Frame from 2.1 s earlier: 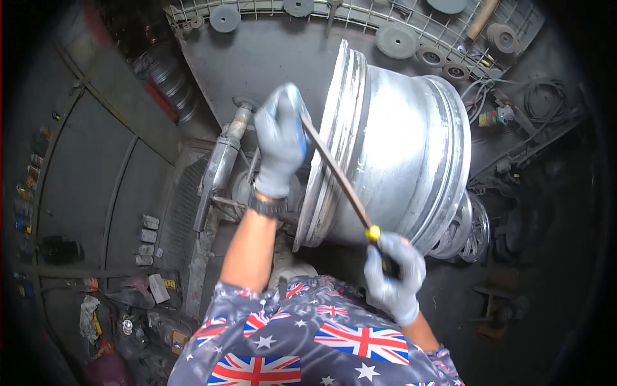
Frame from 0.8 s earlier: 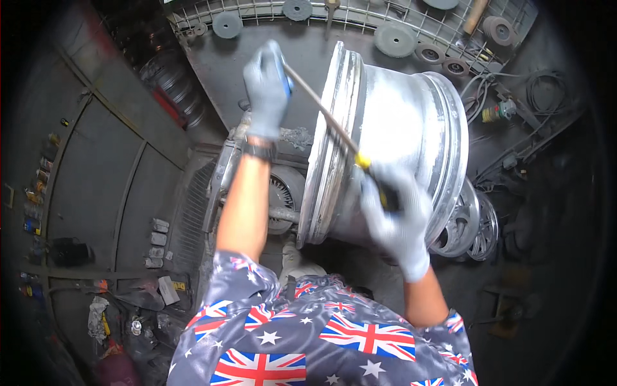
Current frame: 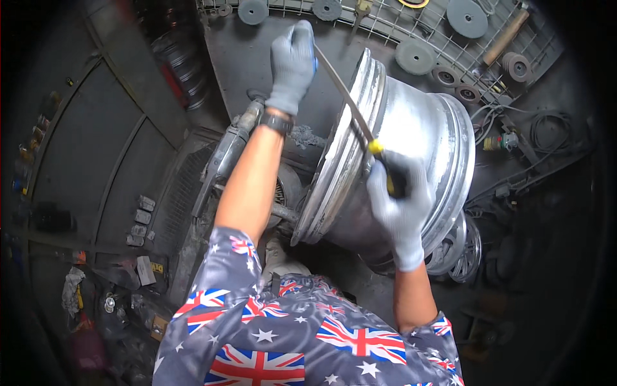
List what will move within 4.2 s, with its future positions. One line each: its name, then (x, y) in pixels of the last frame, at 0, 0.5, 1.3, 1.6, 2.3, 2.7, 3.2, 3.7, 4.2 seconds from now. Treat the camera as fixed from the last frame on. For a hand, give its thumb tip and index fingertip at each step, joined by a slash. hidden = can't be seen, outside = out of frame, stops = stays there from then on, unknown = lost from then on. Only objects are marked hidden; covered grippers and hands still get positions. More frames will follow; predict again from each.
metal file with black and yellow handle: (355, 112) (351, 110) (355, 103) (361, 206) (351, 114) (354, 127) (354, 102) (353, 105) (358, 146)
left hand: (307, 29)/(311, 52) (305, 29)/(306, 55) (307, 22)/(314, 43) (329, 99)/(329, 121) (300, 26)/(306, 52) (300, 32)/(308, 56) (301, 17)/(303, 40) (297, 23)/(304, 44) (308, 46)/(311, 72)
right hand: (377, 180)/(387, 171) (375, 175)/(384, 164) (377, 169)/(387, 161) (372, 256)/(384, 249) (372, 179)/(381, 168) (374, 190)/(382, 178) (374, 158)/(382, 147) (374, 161)/(381, 152) (374, 202)/(382, 195)

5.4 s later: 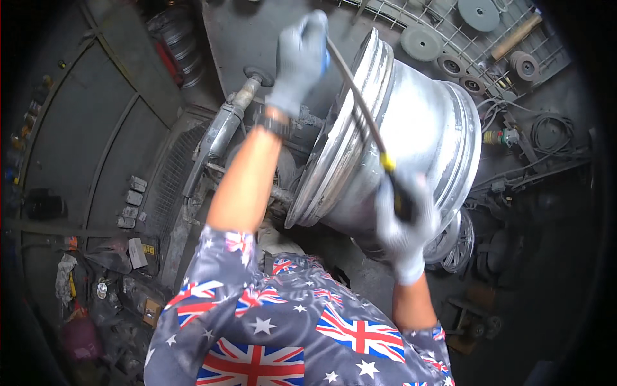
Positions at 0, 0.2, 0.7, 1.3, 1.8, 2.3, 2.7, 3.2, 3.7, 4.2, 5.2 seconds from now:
metal file with black and yellow handle: (371, 123) (363, 119) (374, 60) (378, 56) (365, 185) (366, 186) (368, 171) (363, 172) (361, 176) (359, 150) (367, 101)
left hand: (325, 20)/(329, 46) (319, 18)/(320, 46) outside/(316, 15) outside/(329, 10) (324, 70)/(328, 92) (336, 62)/(332, 89) (327, 53)/(330, 74) (323, 53)/(324, 79) (319, 58)/(321, 86) (307, 33)/(311, 58) (313, 10)/(315, 30)
right hand: (385, 188)/(395, 177) (380, 187)/(392, 174) (398, 117)/(405, 106) (402, 103)/(407, 94) (372, 240)/(382, 232) (378, 237)/(387, 229) (376, 225)/(387, 217) (375, 227)/(387, 218) (374, 229)/(385, 219) (375, 207)/(385, 194) (392, 153)/(398, 140)

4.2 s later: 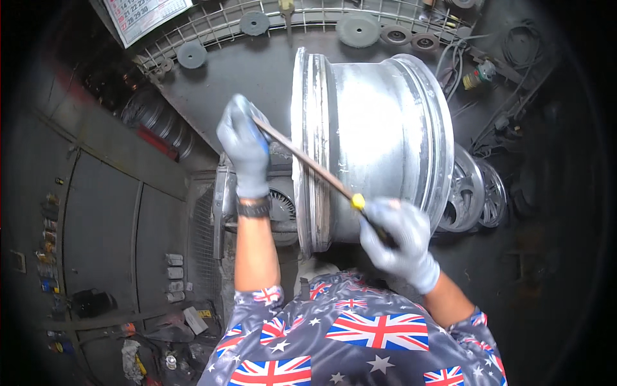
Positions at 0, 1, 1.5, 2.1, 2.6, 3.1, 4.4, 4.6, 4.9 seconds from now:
metal file with black and yellow handle: (326, 176) (315, 125) (332, 214) (337, 203) (334, 177) (347, 198) (352, 213) (316, 112) (340, 189)
left hand: (235, 94)/(251, 113) (232, 66)/(244, 83) (246, 133)/(269, 142) (258, 125)/(273, 143) (252, 100)/(267, 119) (265, 107)/(281, 127) (273, 111)/(284, 133) (240, 55)/(255, 75) (259, 102)/(273, 123)
right hand: (365, 218)/(365, 205) (356, 163)/(355, 150) (373, 253)/(374, 241) (376, 246)/(375, 232) (370, 225)/(363, 207) (382, 237)/(372, 213) (387, 250)/(378, 227) (363, 166)/(351, 140) (374, 237)/(366, 213)

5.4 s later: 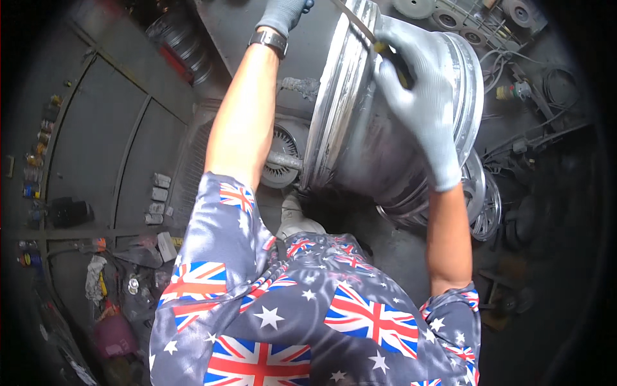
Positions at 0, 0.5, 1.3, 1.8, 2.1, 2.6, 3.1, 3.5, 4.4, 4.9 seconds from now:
metal file with black and yellow handle: (359, 24) (348, 59) (349, 70) (367, 110) (350, 80) (363, 113) (350, 60) (337, 52) (359, 136) (353, 59)
left hand: outside outside/(298, 6) outside/(301, 10) (310, 15)/(318, 40) outside/(300, 24) (301, 17)/(314, 41) outside/(305, 12) outside/(292, 9) (303, 37)/(312, 62) outside/(303, 11)
right hand: (389, 69)/(387, 43) (381, 118)/(379, 89) (378, 129)/(378, 100) (395, 170)/(391, 141) (385, 140)/(381, 110) (392, 168)/(389, 140) (390, 114)/(387, 84) (372, 119)/(372, 85) (385, 193)/(385, 163) (388, 114)/(385, 82)

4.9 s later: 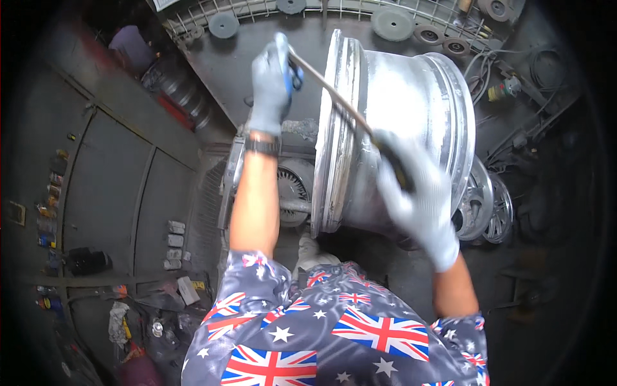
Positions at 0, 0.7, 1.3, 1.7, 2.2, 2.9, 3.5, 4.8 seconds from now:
metal file with black and yellow handle: (350, 110) (364, 106) (415, 242) (453, 294) (431, 354) (452, 267) (451, 225) (438, 311)
large silver alloy wheel rim: (392, 138) (392, 138) (390, 140) (398, 138) (404, 143) (390, 150) (359, 142) (405, 137)
left hand: (284, 38)/(293, 58) (297, 33)/(306, 51) (310, 214)/(310, 202) (322, 211)/(325, 197) (330, 183)/(335, 178) (322, 88)/(319, 71) (322, 40)/(328, 30) (325, 219)/(327, 205)
right hand: (389, 165)/(384, 135) (395, 162)/(393, 132) (413, 294)/(428, 278) (433, 319)/(436, 306) (412, 365)/(412, 358) (435, 289)/(434, 283) (441, 243)/(438, 239) (424, 325)/(421, 323)

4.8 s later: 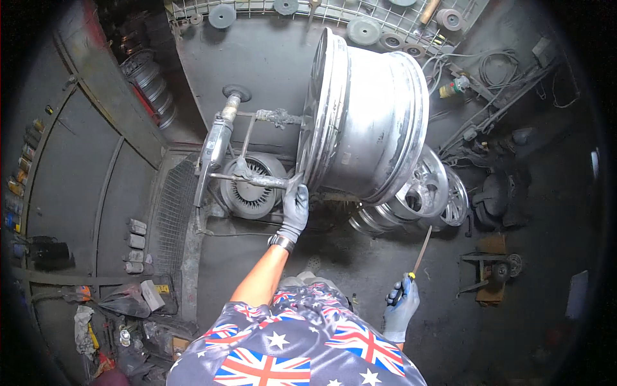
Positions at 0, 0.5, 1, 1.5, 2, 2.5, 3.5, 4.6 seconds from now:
metal file with black and yellow handle: (418, 261) (421, 243) (425, 220) (425, 190) (445, 169) (372, 144) (363, 141) (384, 145)
left hand: (302, 185)/(300, 177) (313, 151)/(316, 162) (291, 179)/(290, 170) (302, 156)/(302, 167) (304, 125)/(304, 126) (316, 107)/(310, 103) (303, 155)/(301, 149) (295, 166)/(296, 179)
right hand: (409, 277)/(405, 277) (411, 266)/(408, 264) (419, 238)/(415, 236) (420, 216)/(416, 213) (432, 208)/(432, 195) (386, 184)/(386, 171) (374, 184)/(378, 168) (396, 189)/(386, 181)

